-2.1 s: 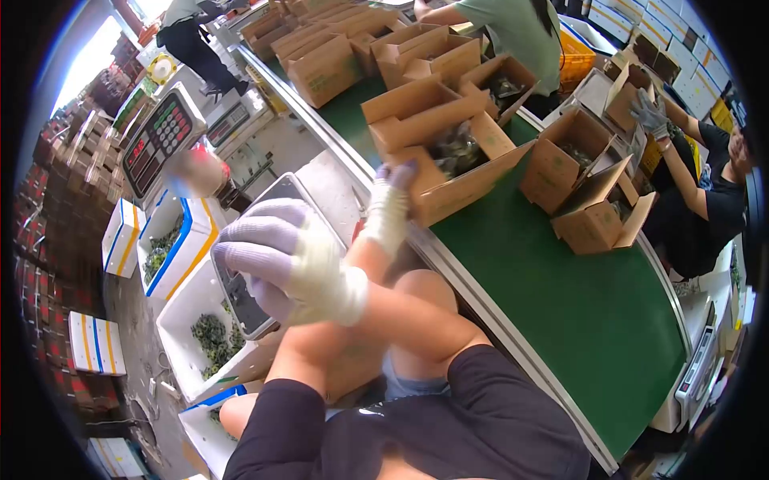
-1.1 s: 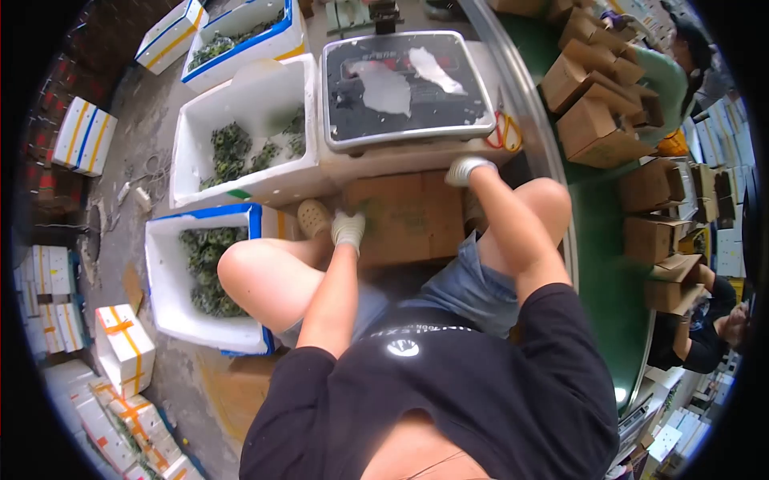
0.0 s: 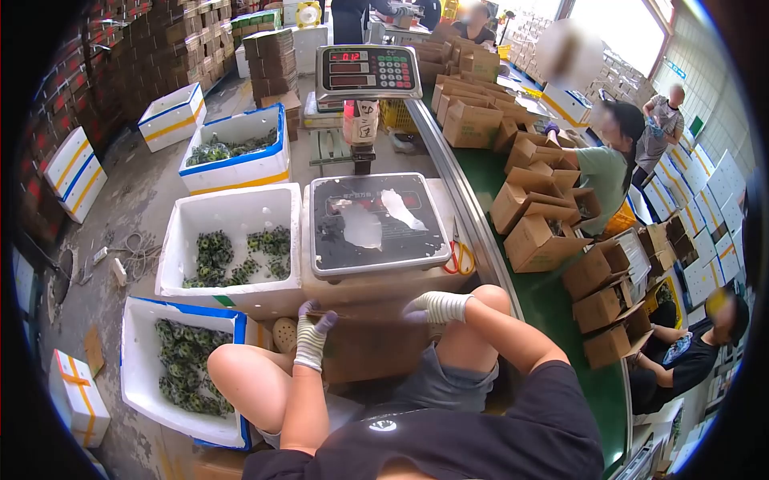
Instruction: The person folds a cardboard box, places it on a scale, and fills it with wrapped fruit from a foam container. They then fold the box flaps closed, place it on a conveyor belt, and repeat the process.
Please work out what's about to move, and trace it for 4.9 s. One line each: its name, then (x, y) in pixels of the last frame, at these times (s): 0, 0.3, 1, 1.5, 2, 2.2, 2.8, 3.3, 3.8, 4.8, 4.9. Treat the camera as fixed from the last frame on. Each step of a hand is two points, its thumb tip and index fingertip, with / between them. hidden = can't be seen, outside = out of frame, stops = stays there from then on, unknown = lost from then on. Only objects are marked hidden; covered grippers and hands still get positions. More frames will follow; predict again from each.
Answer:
brown cardboard box: (373, 342) (375, 337) (379, 343) (378, 344) (372, 344) (369, 338) (380, 176) (270, 225) (253, 236) (214, 263) (219, 251)
bunch of wrapped green fruit: hidden hidden hidden hidden hidden hidden hidden hidden (199, 340) (220, 275) (222, 261)
left hand: (323, 308)/(318, 306) (331, 304)/(317, 304) (342, 306)/(333, 299) (348, 296)/(345, 296) (356, 334)/(338, 314) (357, 317)/(338, 307) (181, 348)/(175, 347) (225, 378)/(214, 377) (209, 337)/(192, 330) (136, 294)/(137, 289) (143, 316)/(139, 311)
right hand: (410, 319)/(404, 315) (394, 298)/(391, 296) (375, 307)/(374, 299) (376, 343)/(376, 343) (381, 320)/(380, 298) (386, 337)/(371, 297) (426, 218)/(411, 204) (296, 238)/(288, 231) (281, 238)/(265, 238) (228, 262)/(215, 278) (231, 265)/(219, 285)

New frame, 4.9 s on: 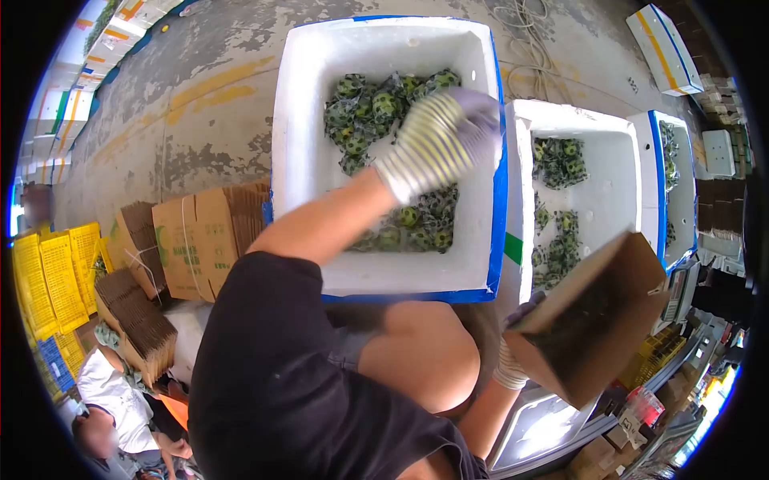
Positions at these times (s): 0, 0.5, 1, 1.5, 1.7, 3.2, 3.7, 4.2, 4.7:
brown cardboard box: (589, 318) (591, 322) (586, 338) (551, 427) (527, 440) (515, 445) outside outside (530, 479)
bunch of wrapped green fruit: (574, 318) (574, 322) (573, 326) (543, 415) (519, 431) hidden hidden hidden hidden
bunch of wrapped green fruit: hidden hidden (438, 170) (453, 273) (530, 369) (501, 451) outside outside outside
wrapped green fruit: hidden hidden hidden hidden hidden (433, 166) outside (541, 462) (555, 454)
left hand: (491, 128)/(499, 114) (434, 153)/(420, 115) (444, 191)/(451, 163) (465, 248)/(468, 244) (546, 340)/(562, 313) (439, 174)/(441, 173) outside outside outside
right hand: (565, 332)/(542, 297) (576, 307)/(544, 287) (566, 343)/(537, 307) (536, 435)/(541, 403) (515, 451)/(526, 423) (501, 443)/(511, 424) outside/(505, 467) (475, 477)/(501, 459) (480, 467)/(498, 447)

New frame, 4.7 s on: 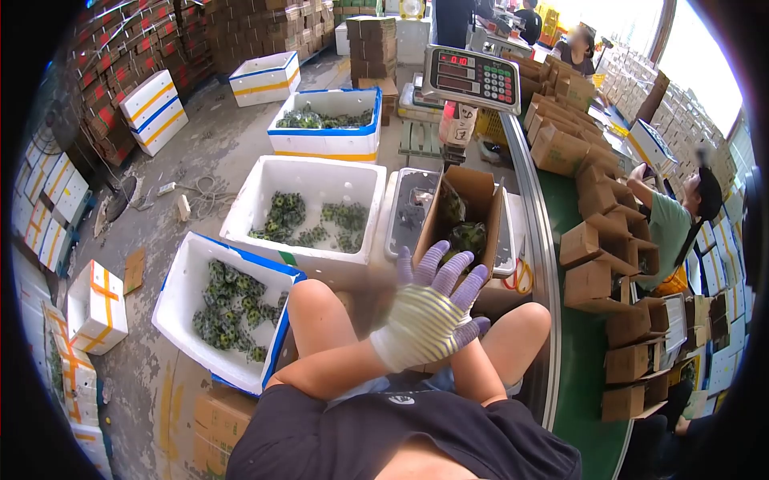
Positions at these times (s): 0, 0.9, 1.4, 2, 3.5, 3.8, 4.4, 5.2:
brown cardboard box: (463, 226) (448, 207) (448, 207) (448, 207) (455, 219) (474, 216) (587, 201) (581, 205)
bunch of wrapped green fruit: (464, 238) (439, 216) (439, 216) (439, 216) hidden hidden hidden hidden
left hand: (481, 319)/(480, 271) (394, 180)/(387, 168) (353, 173)/(357, 169) (377, 178)/(378, 171) (420, 209)/(420, 199) (431, 199)/(436, 203) (566, 196)/(564, 193) (412, 317)/(406, 313)
right hand: (436, 284)/(434, 269) (514, 228)/(506, 238) (487, 260)/(489, 262) (511, 235)/(506, 239) (479, 213)/(485, 196) (511, 210)/(516, 196) (571, 220)/(581, 202) (500, 226)/(499, 213)

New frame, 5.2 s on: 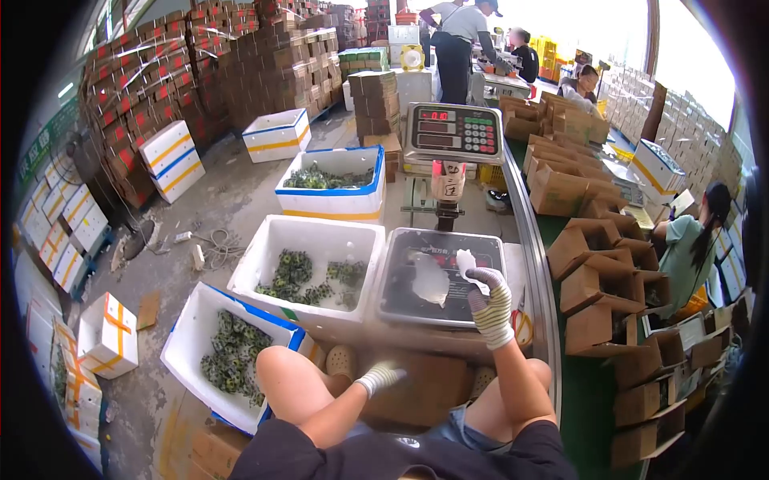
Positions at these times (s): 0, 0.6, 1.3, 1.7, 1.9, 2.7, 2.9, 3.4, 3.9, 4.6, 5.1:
left hand: (407, 373)/(402, 369) (388, 360)/(375, 353) (371, 353)/(373, 351) (384, 346)/(390, 342) (388, 348)/(393, 343) (394, 355)/(382, 342) (407, 363)/(400, 355) (426, 351)/(413, 331) (416, 345)/(414, 339) (416, 381)/(398, 354) (417, 364)/(393, 348)
right hand: (476, 285)/(473, 273) (398, 359)/(395, 347) (451, 359)/(463, 361) (442, 373)/(446, 369) (433, 380)/(436, 371) (427, 353)/(435, 348) (420, 358)/(426, 351) (458, 360)/(462, 352) (424, 381)/(423, 379) (434, 361)/(440, 340) (431, 391)/(425, 349)

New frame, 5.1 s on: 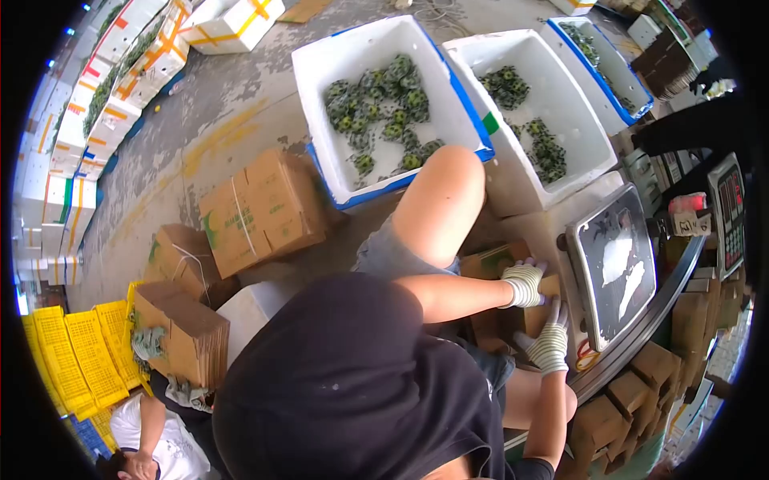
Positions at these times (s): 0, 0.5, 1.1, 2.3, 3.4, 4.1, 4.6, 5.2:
brown cardboard box: (519, 306) (670, 310) (611, 186) (535, 128) hidden (613, 195) (612, 207) (634, 247)
bunch of wrapped green fruit: (423, 154) (423, 154) (438, 150) (468, 47) hidden (588, 212) (587, 225) (616, 267)
bunch of wrapped green fruit: hidden hidden hidden (420, 99) (416, 167) (411, 171) (462, 116) (646, 230)
wrapped green fruit: hidden hidden hidden hidden hidden hidden (412, 159) (397, 176)
left hand: (547, 303)/(543, 264) (446, 96)/(435, 77) (438, 170)/(444, 145) (469, 78)/(479, 52) (421, 178)/(419, 164) (411, 181)/(409, 174) (453, 143)/(458, 112) (565, 107)/(571, 85)
right hand: (525, 331)/(560, 298) (635, 365)/(651, 348) (625, 243)/(615, 212) (575, 170)/(559, 158) unknown

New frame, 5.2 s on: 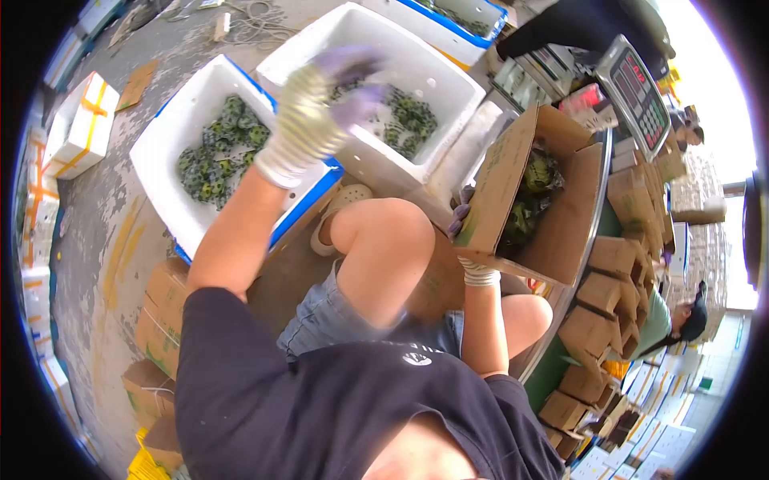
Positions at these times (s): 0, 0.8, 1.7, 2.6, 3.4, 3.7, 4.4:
brown cardboard box: (531, 194) (512, 203) (549, 240) (587, 218) (587, 218) (587, 218) (572, 209)
wrapped green fruit: (269, 227) (271, 236) (559, 228) hidden hidden hidden hidden
left hand: (374, 104)/(374, 70) (285, 226)/(285, 224) (544, 337)/(581, 294) (567, 220)/(572, 218) (526, 139)/(527, 131) (519, 137)/(520, 131) (550, 177)/(527, 150)
right hand: (504, 208)/(474, 188) (494, 209)/(465, 186) (551, 282)/(536, 238) (552, 264)/(538, 260) (528, 284)/(522, 285) (535, 289)/(527, 292) (617, 223)/(603, 207)

